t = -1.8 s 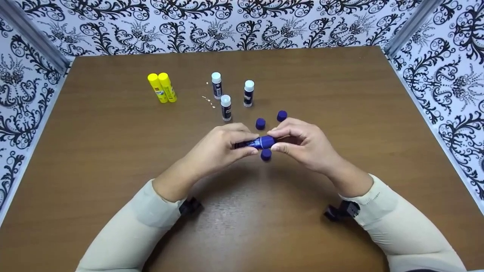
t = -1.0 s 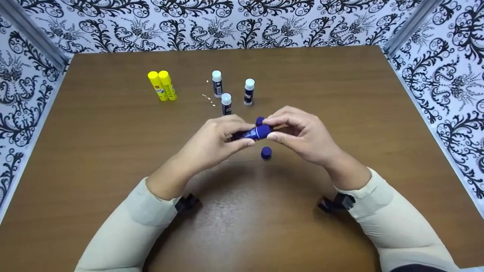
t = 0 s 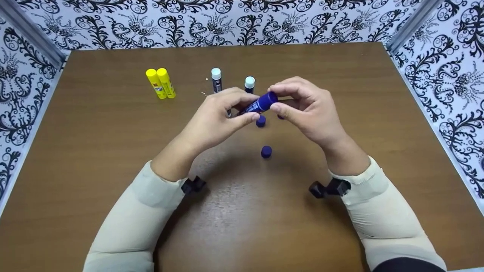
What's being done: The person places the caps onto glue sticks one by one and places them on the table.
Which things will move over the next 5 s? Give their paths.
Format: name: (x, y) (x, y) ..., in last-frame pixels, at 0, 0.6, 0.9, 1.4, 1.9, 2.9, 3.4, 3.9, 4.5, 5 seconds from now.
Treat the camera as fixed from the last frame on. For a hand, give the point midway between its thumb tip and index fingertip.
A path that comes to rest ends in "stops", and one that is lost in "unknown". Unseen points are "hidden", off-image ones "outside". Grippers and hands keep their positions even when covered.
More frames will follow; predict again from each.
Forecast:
dark blue glue stick: (258, 105) (244, 95) (233, 86) (219, 80) (202, 72) (170, 63) (159, 61) (150, 61) (134, 63) (134, 72)
left hand: (262, 110) (248, 102) (237, 93) (222, 82) (205, 73) (172, 63) (162, 60) (154, 61) (138, 62) (137, 70)
right hand: (272, 101) (275, 98) (275, 97) (276, 94) (278, 92) (278, 94) (279, 94) (279, 96) stops

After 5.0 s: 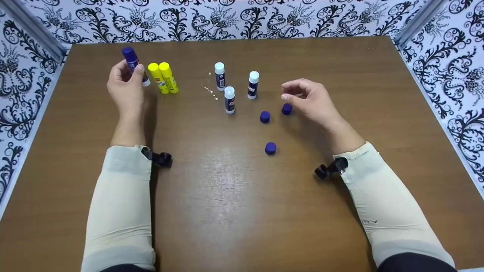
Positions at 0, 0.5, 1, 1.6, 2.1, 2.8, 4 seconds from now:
dark blue glue stick: (135, 66) (142, 72) (147, 77) stops
left hand: (139, 64) (145, 71) (149, 77) (150, 79) (151, 80) (151, 79) (142, 68)
right hand: (283, 94) (285, 97) (286, 99) (285, 103) stops

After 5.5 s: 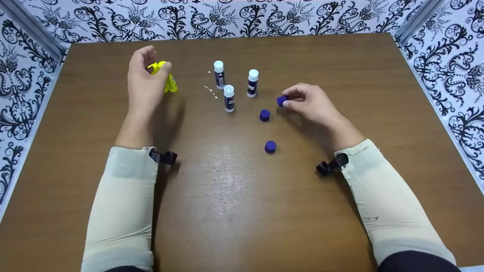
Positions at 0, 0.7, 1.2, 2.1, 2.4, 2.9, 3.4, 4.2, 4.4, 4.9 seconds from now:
left hand: (163, 57) (184, 64) (199, 71) (216, 82) (219, 85) (224, 90) (228, 92) (233, 97) (233, 97) (233, 101)

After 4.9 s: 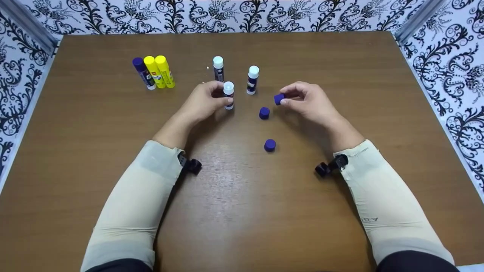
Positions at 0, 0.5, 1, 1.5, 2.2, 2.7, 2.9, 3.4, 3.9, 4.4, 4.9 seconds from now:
dark blue glue stick: (228, 95) (229, 96) (230, 95) (230, 95) (232, 94) (235, 96) (237, 97) (240, 100) (243, 103) (244, 104) (246, 108)
left hand: (232, 98) (233, 98) (234, 98) (234, 97) (236, 97) (239, 98) (242, 99) (247, 101) (249, 103) (250, 105) (251, 107)

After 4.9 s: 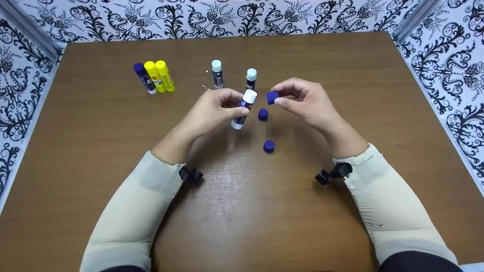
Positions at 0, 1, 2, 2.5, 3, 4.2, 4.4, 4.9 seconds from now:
dark blue glue stick: (244, 110) (248, 115) (248, 119) (248, 118) (249, 116) (254, 114) stops
dark blue glue stick cap: (272, 97) (270, 100) (267, 104) (267, 104) (265, 107) (269, 108) stops
left hand: (249, 109) (256, 114) (258, 119) (257, 118) (259, 116) (264, 115) stops
right hand: (275, 97) (272, 100) (270, 104) (270, 104) (268, 107) (272, 107) stops

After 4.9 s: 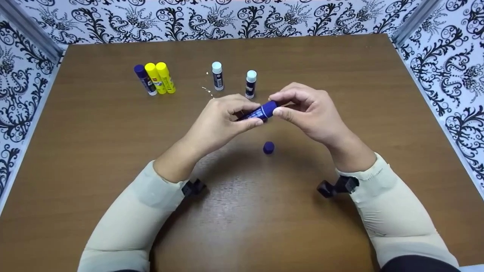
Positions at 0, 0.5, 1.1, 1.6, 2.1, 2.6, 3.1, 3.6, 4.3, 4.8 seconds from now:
dark blue glue stick: (255, 116) (255, 116) (256, 112) (250, 104) (232, 86) (216, 76) (195, 63) (181, 57) (162, 53) (145, 51)
dark blue glue stick cap: (269, 108) (269, 109) (269, 105) (262, 96) (240, 75) (218, 57) (193, 43) (177, 37) (155, 34) (137, 33)
left hand: (265, 118) (265, 119) (265, 115) (259, 107) (239, 87) (219, 72) (197, 58) (183, 53) (164, 47) (147, 46)
right hand: (273, 108) (272, 108) (273, 105) (271, 107) (270, 109) (268, 112) (267, 113) (266, 115) (264, 124) (263, 125)

